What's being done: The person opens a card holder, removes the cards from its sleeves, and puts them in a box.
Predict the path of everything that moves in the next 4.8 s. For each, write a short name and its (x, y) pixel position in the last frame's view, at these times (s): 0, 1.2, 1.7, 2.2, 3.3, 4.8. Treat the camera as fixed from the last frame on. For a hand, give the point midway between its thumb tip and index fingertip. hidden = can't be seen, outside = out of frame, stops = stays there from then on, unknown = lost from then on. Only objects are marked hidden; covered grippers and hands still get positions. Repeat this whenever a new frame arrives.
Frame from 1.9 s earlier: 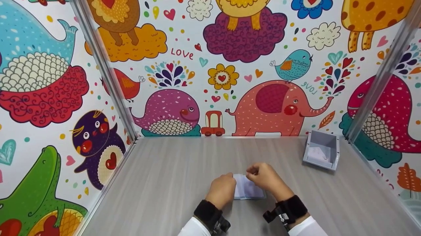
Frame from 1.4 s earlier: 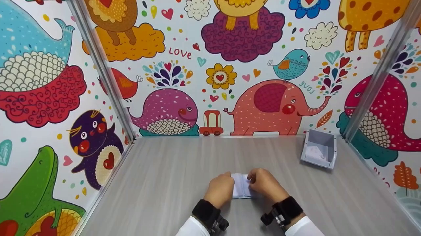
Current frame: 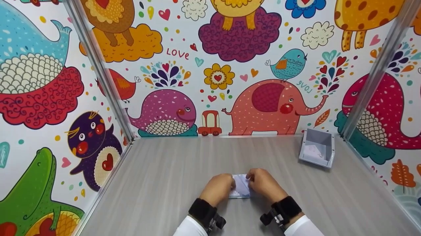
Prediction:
left hand: (231, 191) (231, 189) (227, 187) (224, 186) (229, 190) (229, 188)

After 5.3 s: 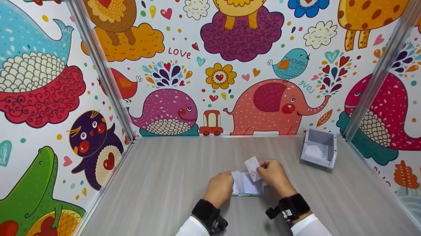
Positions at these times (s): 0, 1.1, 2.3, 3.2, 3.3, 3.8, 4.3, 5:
white card with pink print: (253, 169) (308, 145) (312, 151) (317, 151) stops
right hand: (259, 172) (308, 147) (317, 162) (292, 154) (283, 156) (248, 177) (249, 184) (252, 186)

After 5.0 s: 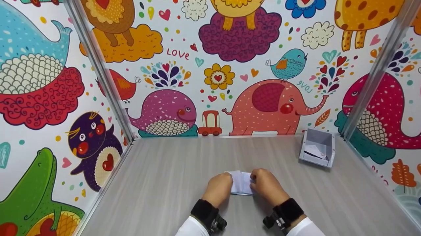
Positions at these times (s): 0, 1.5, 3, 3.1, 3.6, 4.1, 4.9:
right hand: (251, 186) (240, 191) (256, 183) (256, 183) (244, 182) (245, 184) (244, 185)

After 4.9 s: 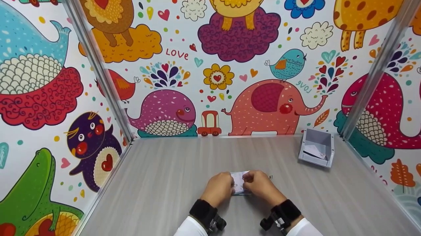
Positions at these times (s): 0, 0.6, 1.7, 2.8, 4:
white card with pink print: (238, 182) (239, 181) (247, 178) (306, 145) hidden
right hand: (244, 185) (245, 183) (251, 182) (310, 148) unknown

